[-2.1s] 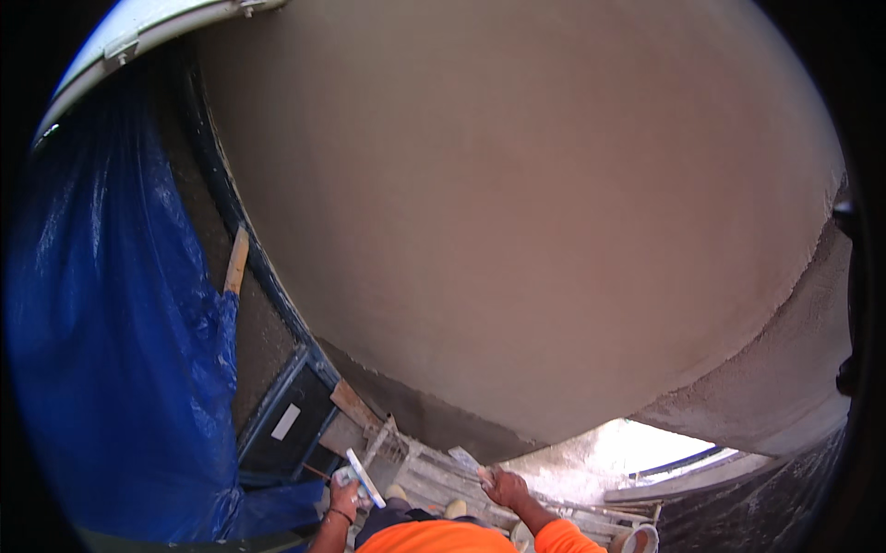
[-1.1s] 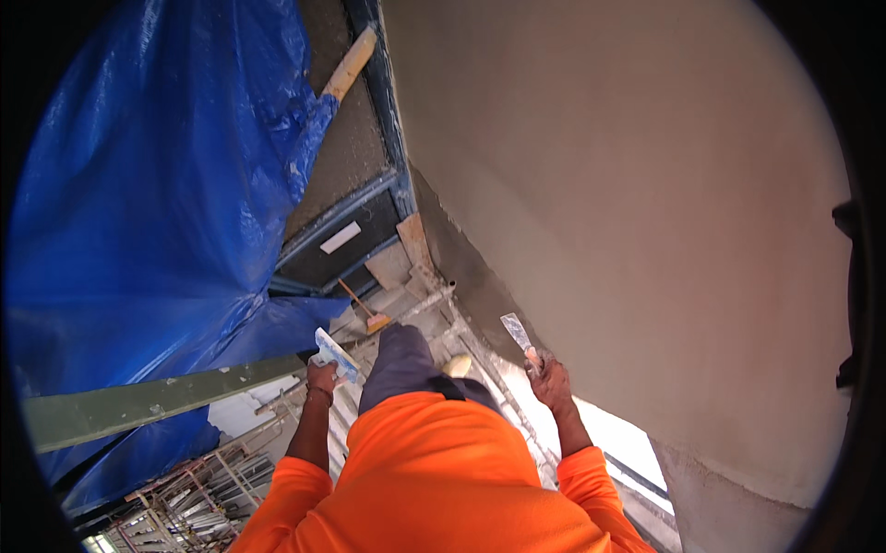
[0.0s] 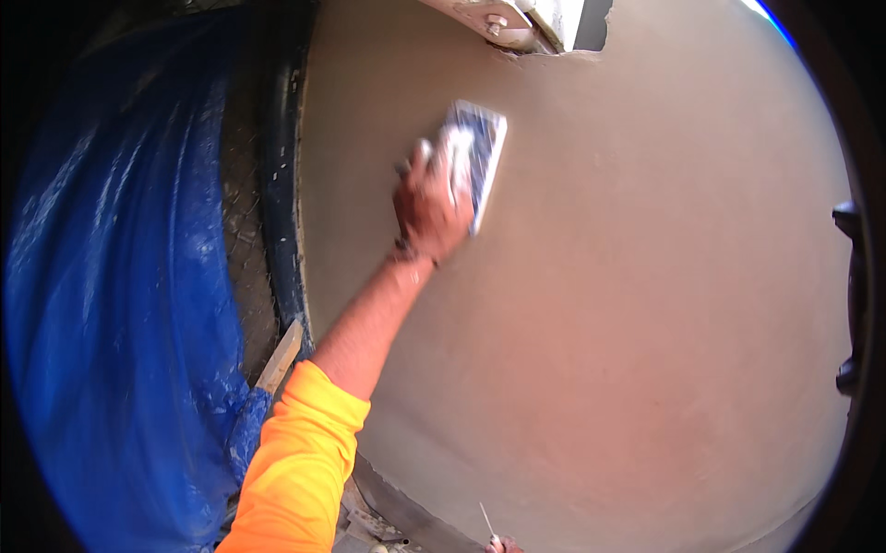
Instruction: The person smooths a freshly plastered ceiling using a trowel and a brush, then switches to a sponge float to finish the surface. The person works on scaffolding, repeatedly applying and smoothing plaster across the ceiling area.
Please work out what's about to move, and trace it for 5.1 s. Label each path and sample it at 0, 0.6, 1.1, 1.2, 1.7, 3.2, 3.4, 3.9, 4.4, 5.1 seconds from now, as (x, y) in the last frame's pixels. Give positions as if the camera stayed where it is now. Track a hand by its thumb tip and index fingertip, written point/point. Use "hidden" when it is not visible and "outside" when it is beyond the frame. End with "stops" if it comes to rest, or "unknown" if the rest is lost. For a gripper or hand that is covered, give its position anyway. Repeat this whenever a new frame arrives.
blue and white sponge float: (471, 163) (487, 166) (483, 265) (482, 252) (463, 173) (444, 58) (396, 49) (415, 53) (462, 8) (463, 36)
metal putty knife: (489, 525) (485, 516) (484, 521) (477, 526) (470, 533) (668, 385) (731, 332) (722, 337) (738, 316) (736, 335)
left hand: (450, 174)/(441, 142) (473, 192)/(472, 150) (471, 251)/(469, 207) (468, 246)/(464, 197) (446, 189)/(440, 157) (421, 47)/(413, 33) (387, 48)/(374, 40) (402, 39)/(389, 28) outside (465, 10)/outside
right hand: (487, 549)/(492, 541) (485, 542)/(491, 535) (482, 544)/(489, 538) (482, 548)/(488, 542) outside/(484, 544) (626, 403)/(633, 384) (672, 350)/(662, 335) (664, 345)/(663, 325) (664, 344)/(667, 326) (668, 345)/(670, 320)

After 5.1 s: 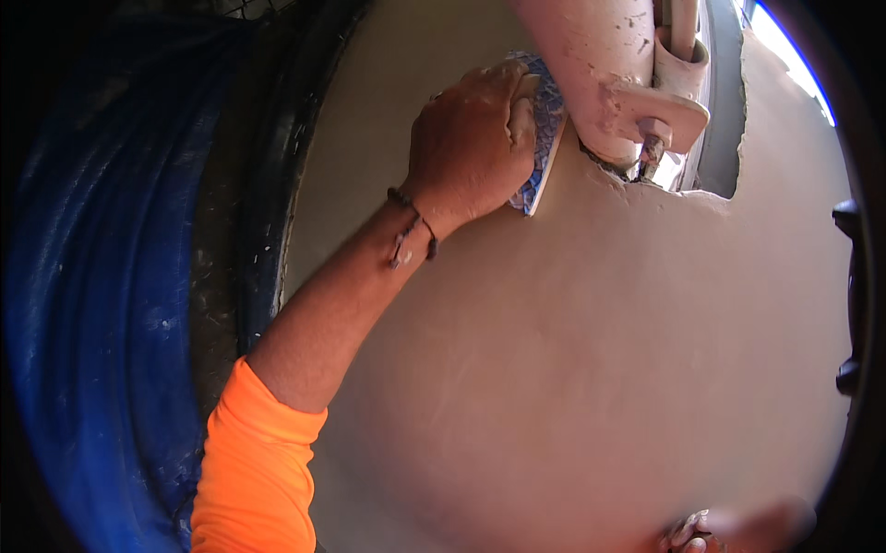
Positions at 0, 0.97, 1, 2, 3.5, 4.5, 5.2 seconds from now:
blue and white sponge float: (537, 133) (436, 461) (437, 455) (367, 305) (313, 249) (311, 321) (316, 309)
metal putty knife: (761, 529) (763, 535) (762, 535) (746, 539) hidden hidden hidden
left hand: (549, 96)/(529, 76) (433, 425)/(438, 384) (426, 410)/(429, 368) (353, 291)/(350, 256) (306, 250)/(302, 223) (304, 310)/(297, 299) (306, 282)/(303, 273)
right hand: (696, 543)/(703, 516) (710, 548)/(707, 521) (710, 546)/(706, 520) (708, 541)/(697, 531) (681, 526)/(668, 530) (687, 524)/(662, 529) (680, 527)/(664, 536)

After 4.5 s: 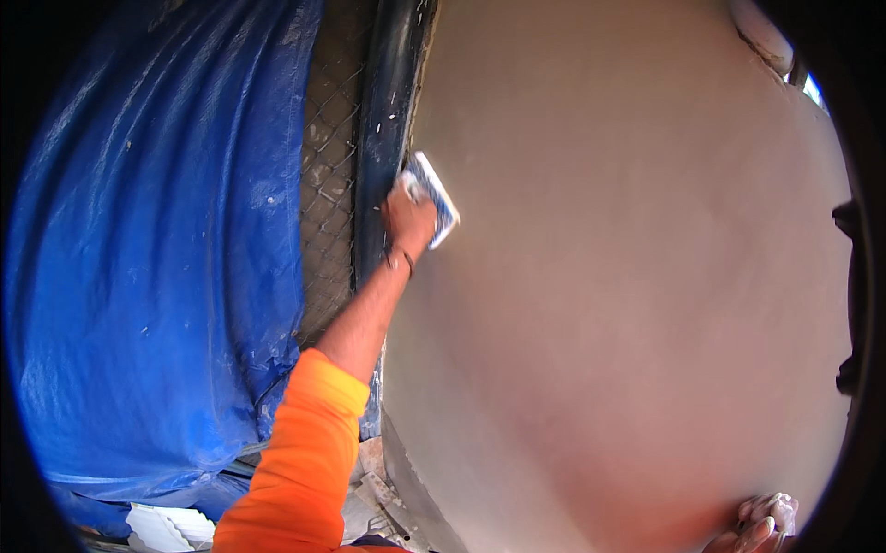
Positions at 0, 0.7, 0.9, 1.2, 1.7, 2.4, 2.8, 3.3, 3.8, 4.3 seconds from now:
blue and white sponge float: (429, 199) (436, 185) (458, 128) (456, 142) (548, 78) (530, 181) (534, 187) (489, 390) (441, 512) outside
left hand: (423, 186)/(414, 176) (426, 155)/(423, 146) (445, 134)/(442, 125) (447, 152)/(445, 143) (509, 117)/(512, 89) (527, 151)/(527, 106) (524, 160)/(533, 111) (468, 403)/(485, 370) (417, 514)/(437, 502) outside
right hand: (771, 525)/(745, 521) (765, 526)/(743, 531) (773, 526)/(745, 526) (769, 529)/(743, 525) (771, 528)/(747, 525) (769, 527)/(747, 519) (763, 531)/(747, 521) (770, 528)/(756, 521) outside outside

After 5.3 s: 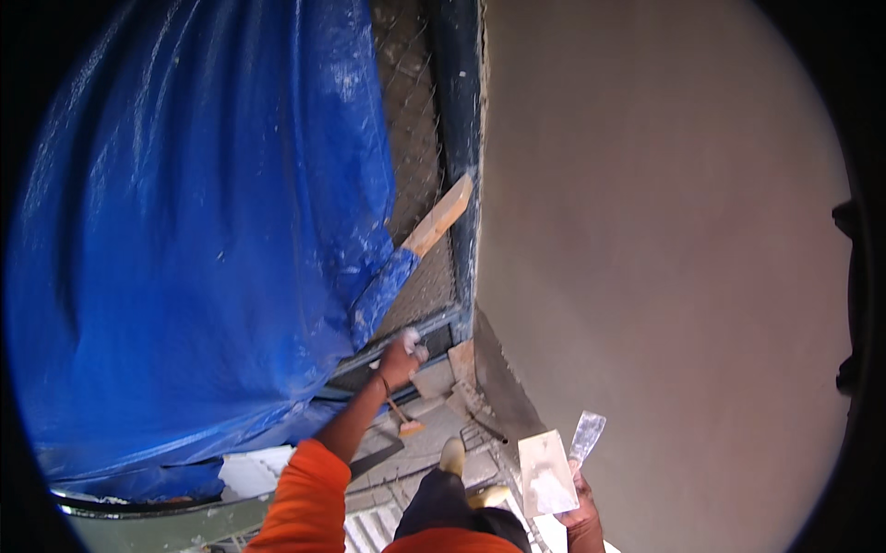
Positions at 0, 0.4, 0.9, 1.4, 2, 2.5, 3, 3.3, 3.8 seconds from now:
blue and white sponge float: (545, 473) (541, 481) (546, 510) (530, 471) (542, 403) (503, 354) (455, 241) (468, 214) (493, 165)
metal putty knife: (584, 441) (584, 456) (578, 485) (553, 442) (561, 394) (521, 344) hidden hidden hidden
left hand: (431, 351)/(423, 335) (402, 105)/(403, 79) unknown
right hand: (568, 476)/(561, 467) (573, 484)/(558, 484) (556, 510)/(561, 510) (538, 471)/(544, 468) (557, 402)/(560, 394) (517, 355)/(521, 345) (475, 251)/(471, 240) (483, 213)/(484, 208) (501, 225)/(510, 190)

